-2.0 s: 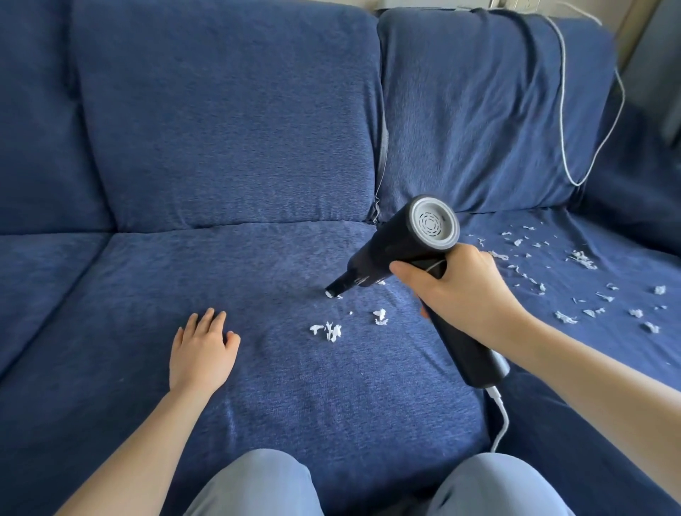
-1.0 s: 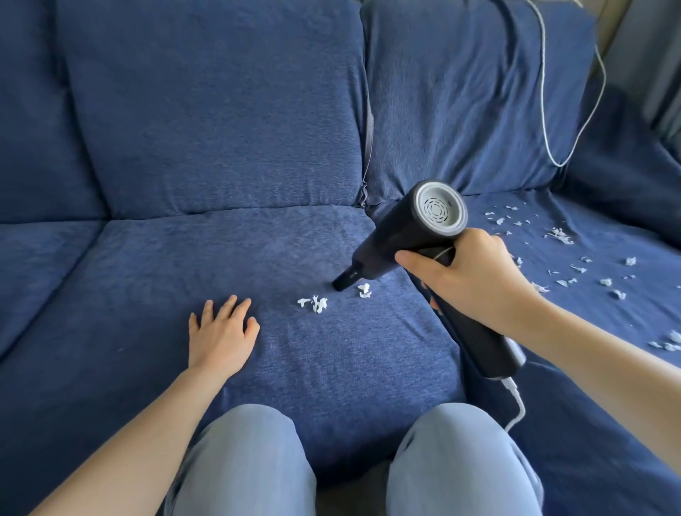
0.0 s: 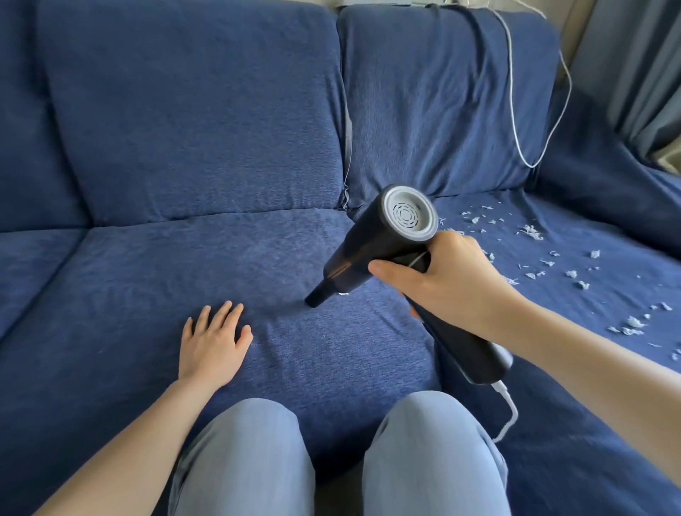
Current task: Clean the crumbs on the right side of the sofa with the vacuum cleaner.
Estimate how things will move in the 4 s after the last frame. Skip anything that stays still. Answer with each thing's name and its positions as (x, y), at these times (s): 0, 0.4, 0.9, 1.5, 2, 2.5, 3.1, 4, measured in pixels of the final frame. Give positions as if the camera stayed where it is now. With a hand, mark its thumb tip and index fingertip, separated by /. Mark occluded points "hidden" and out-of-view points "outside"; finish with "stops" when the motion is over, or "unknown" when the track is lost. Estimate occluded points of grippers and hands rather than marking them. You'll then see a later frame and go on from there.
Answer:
black handheld vacuum cleaner: (396, 247) (445, 254) (450, 276) (539, 215) (506, 173) (505, 171) (522, 179) (546, 176)
left hand: (244, 328)/(237, 306) (258, 323)/(246, 300) (290, 317)/(284, 295) (347, 291)/(342, 272) (423, 256)/(426, 238) (424, 246)/(426, 236) (423, 249)/(425, 235) (448, 237)/(451, 225)
right hand: (374, 259)/(410, 285) (422, 261)/(454, 288) (428, 290)/(468, 324) (516, 223)/(543, 256) (490, 174)/(504, 196) (491, 173)/(504, 196) (507, 177)/(517, 199) (531, 172)/(542, 187)

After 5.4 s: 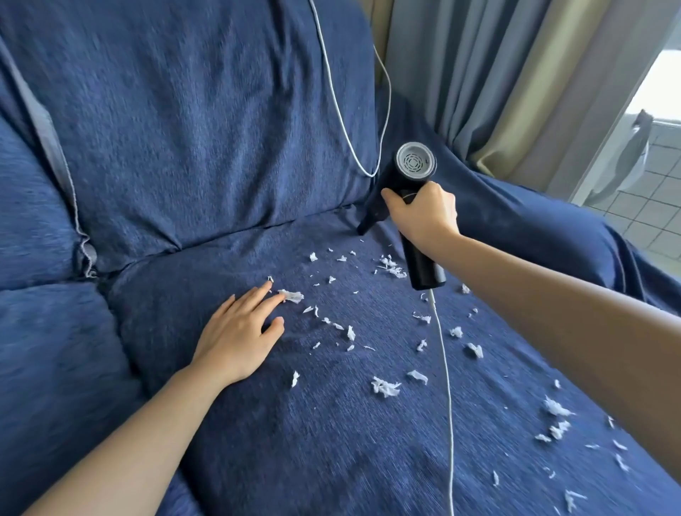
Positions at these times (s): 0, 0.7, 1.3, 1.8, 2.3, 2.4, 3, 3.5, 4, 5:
black handheld vacuum cleaner: (404, 188) (448, 196) (426, 206) (409, 208) (392, 223) (389, 231) (415, 279) (445, 274) (402, 245) (456, 218)
left hand: (279, 312)/(284, 285) (274, 314)/(279, 288) (274, 316)/(277, 289) (272, 317)/(274, 288) (270, 317)/(274, 289) (270, 318)/(274, 291) (253, 342)/(258, 312) (247, 350)/(253, 318) (246, 351)/(253, 320) (246, 358)/(253, 323)
right hand: (385, 186)/(405, 205) (427, 190)/(442, 220) (404, 201)/(420, 230) (387, 201)/(399, 234) (367, 221)/(385, 262) (364, 230)/(384, 270) (380, 282)/(407, 335) (406, 272)/(443, 319) (375, 240)/(397, 282) (432, 211)/(451, 242)

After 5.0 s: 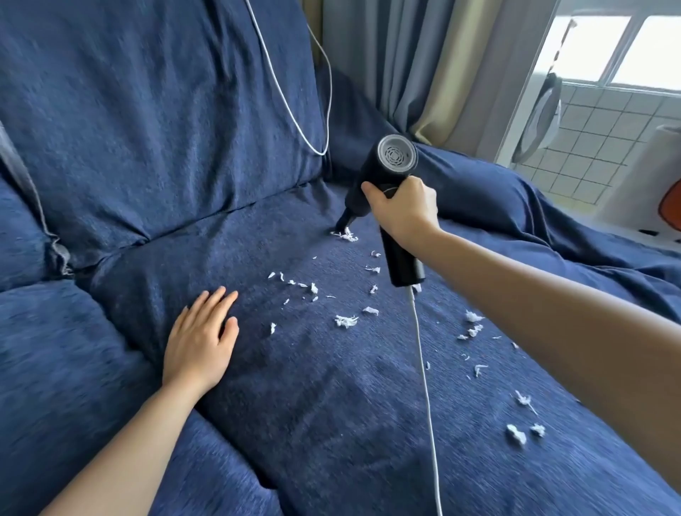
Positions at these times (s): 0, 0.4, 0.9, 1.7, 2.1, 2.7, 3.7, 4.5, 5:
black handheld vacuum cleaner: (384, 182) (399, 181) (431, 185) (419, 202) (355, 230) (393, 243) (448, 300) (526, 302) (496, 279)
left hand: (231, 317)/(231, 291) (231, 317)/(231, 292) (232, 317)/(232, 293) (230, 316)/(229, 292) (235, 338)/(229, 307) (238, 345)/(229, 314) (240, 351)/(235, 320) (299, 351)/(295, 318) (323, 345)/(316, 312)
right hand: (365, 178)/(384, 202) (380, 178)/(399, 204) (411, 180)/(430, 203) (393, 202)/(411, 233) (328, 234)/(363, 268) (362, 248)/(400, 279) (407, 312)/(441, 352) (488, 305)/(521, 349) (464, 278)/(490, 319)

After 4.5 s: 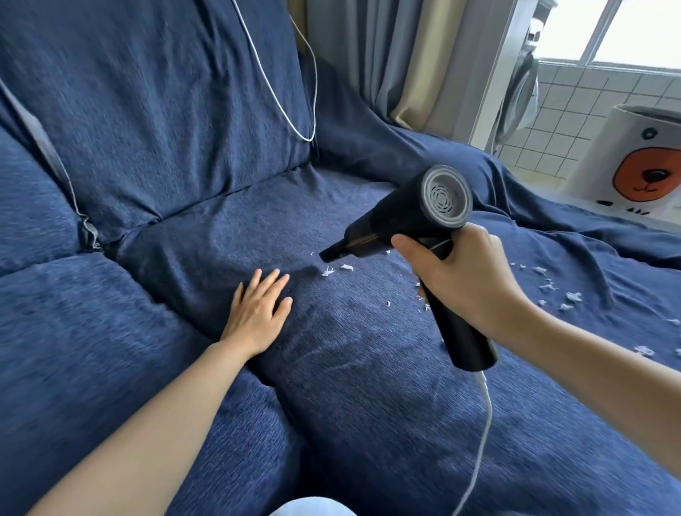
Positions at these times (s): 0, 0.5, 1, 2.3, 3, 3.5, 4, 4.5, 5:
black handheld vacuum cleaner: (422, 231) (413, 222) (418, 249) (453, 233) (436, 209) (439, 186) (468, 192) (477, 200) (481, 198)
left hand: (288, 295)/(285, 273) (307, 291)/(303, 268) (305, 292)/(302, 269) (339, 267)/(329, 247) (348, 268)/(334, 247) stops
right hand: (399, 234)/(421, 262) (393, 223)/(411, 249) (396, 249)/(418, 278) (432, 231)/(453, 255) (418, 206)/(431, 225) (423, 183)/(434, 202) (450, 189)/(465, 203) (457, 196)/(479, 205) (463, 193)/(484, 202)

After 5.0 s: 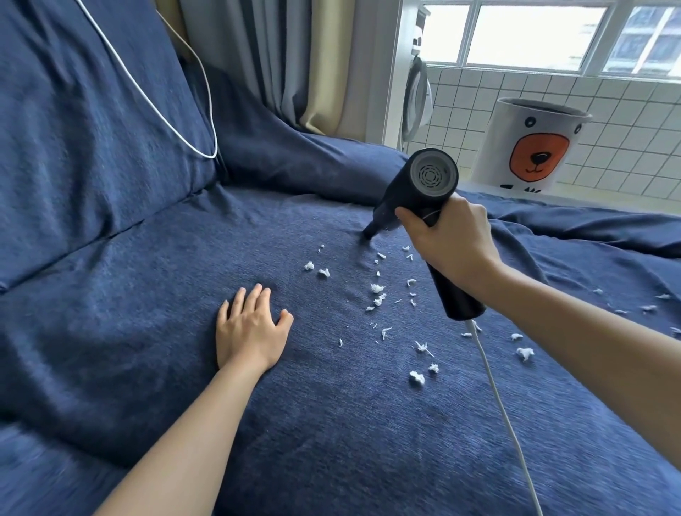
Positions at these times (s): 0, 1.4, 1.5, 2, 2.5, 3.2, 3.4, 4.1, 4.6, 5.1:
black handheld vacuum cleaner: (420, 205) (436, 240) (439, 250) (498, 311) (530, 312) (495, 252) (495, 251) (528, 263) (498, 254) (498, 249)
left hand: (282, 306)/(263, 284) (281, 308)/(263, 287) (280, 309)/(265, 290) (306, 326)/(287, 306) (311, 329)/(293, 307) (316, 329)/(299, 306) stops
right hand: (401, 203)/(424, 209) (409, 241)/(439, 269) (412, 249)/(438, 276) (470, 314)/(491, 339) (504, 312)/(517, 340) (474, 245)/(481, 264) (474, 244)/(482, 261) (508, 255)/(513, 277) (479, 247)/(486, 266) (480, 243)/(490, 254)

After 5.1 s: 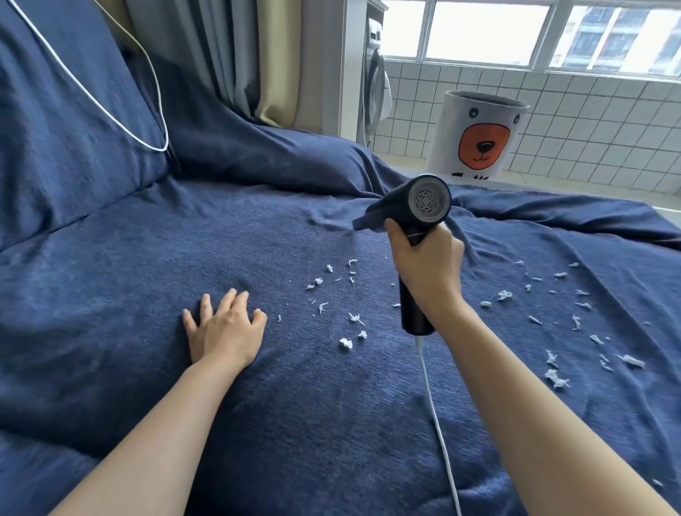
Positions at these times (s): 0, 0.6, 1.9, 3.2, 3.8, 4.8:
black handheld vacuum cleaner: (411, 222) (459, 239) (427, 281) (463, 286) (511, 287) (585, 306)
left hand: (257, 305)/(242, 287) (260, 307)/(250, 288) (260, 307)/(250, 290) (293, 314)/(280, 292) (289, 313)/(279, 294) (301, 315)/(288, 295)
right hand: (392, 217)/(407, 228) (440, 233)/(448, 257) (401, 290)/(421, 315) (434, 291)/(454, 314) (480, 287)/(499, 305) (554, 318)/(560, 343)

